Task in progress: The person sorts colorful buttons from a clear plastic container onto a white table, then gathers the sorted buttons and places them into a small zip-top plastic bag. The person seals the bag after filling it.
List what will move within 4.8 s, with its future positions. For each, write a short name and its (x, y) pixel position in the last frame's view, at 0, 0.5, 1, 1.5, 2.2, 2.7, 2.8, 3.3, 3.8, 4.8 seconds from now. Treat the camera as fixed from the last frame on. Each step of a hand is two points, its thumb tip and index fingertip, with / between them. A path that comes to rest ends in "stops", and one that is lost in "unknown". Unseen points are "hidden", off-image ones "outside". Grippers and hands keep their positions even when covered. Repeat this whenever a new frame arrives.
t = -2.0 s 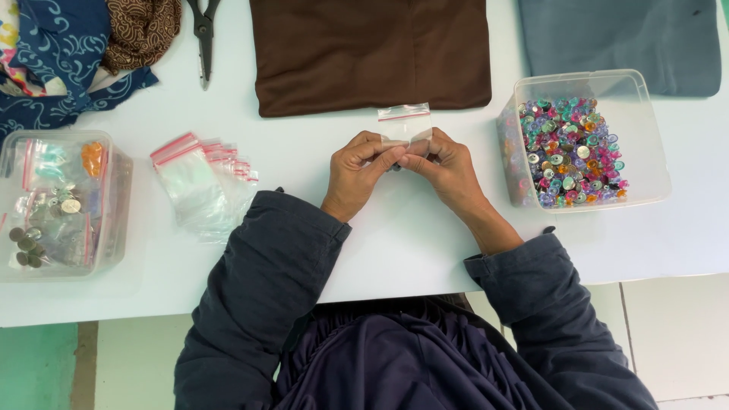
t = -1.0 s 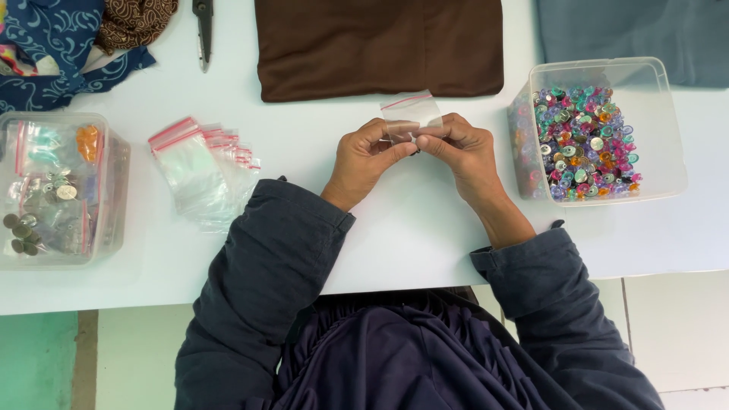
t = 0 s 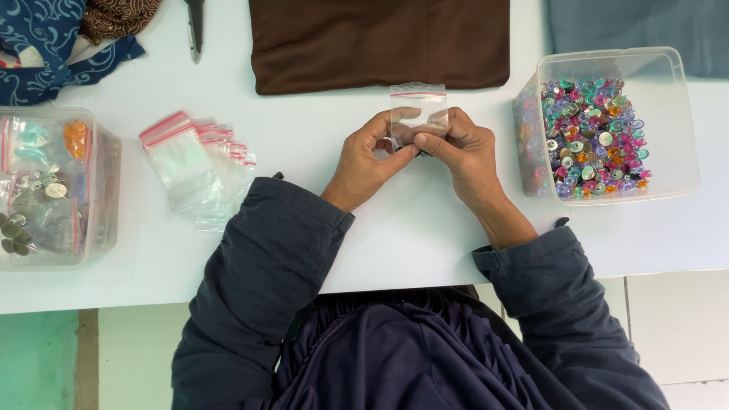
small zip-top bag with black buttons: (418, 120) (418, 130) (425, 133) (426, 135) (421, 135) (408, 130) (407, 129) (404, 133) (411, 112) (417, 127)
left hand: (420, 149)/(414, 123) (420, 151)/(414, 117) (425, 153)/(422, 123) (424, 152)/(423, 146) (419, 140)/(422, 138) (402, 121)/(403, 125) (398, 119)/(400, 122) (400, 124)/(402, 124) (411, 132)/(409, 120) (415, 134)/(417, 122)
right hand: (410, 136)/(410, 130) (426, 128)/(425, 125) (430, 125)/(430, 121) (417, 135)/(420, 129) (437, 120)/(437, 118) (405, 145)/(411, 141) (407, 144)/(409, 143) (397, 158)/(402, 156) (423, 125)/(419, 134) (420, 131)/(421, 128)

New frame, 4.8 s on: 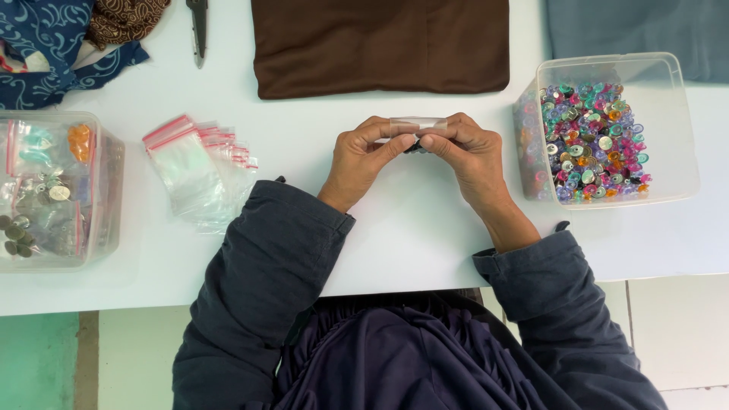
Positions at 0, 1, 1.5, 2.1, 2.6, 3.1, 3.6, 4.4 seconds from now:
left hand: (415, 138)/(416, 127) (420, 145)/(417, 126) (398, 126)/(398, 117) (403, 131)/(405, 127) (413, 138)/(413, 135) (400, 127)/(402, 122) stops
right hand: (419, 135)/(421, 132) (411, 144)/(414, 138) (405, 157)/(408, 153) (424, 132)/(421, 143) (440, 121)/(430, 142) (441, 121)/(435, 129) (444, 122)/(442, 118) (445, 120)/(442, 120)

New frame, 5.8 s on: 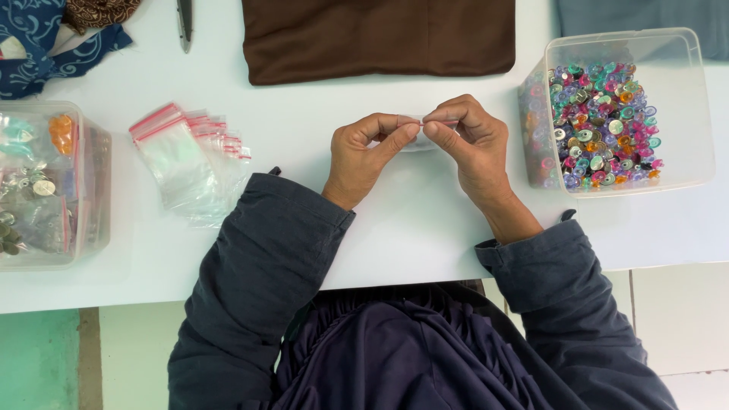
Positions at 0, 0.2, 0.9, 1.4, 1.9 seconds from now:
right hand: (425, 122)/(426, 118) (431, 119)/(429, 119) (444, 113)/(432, 121) (436, 118)/(424, 123) (428, 124)/(424, 132)

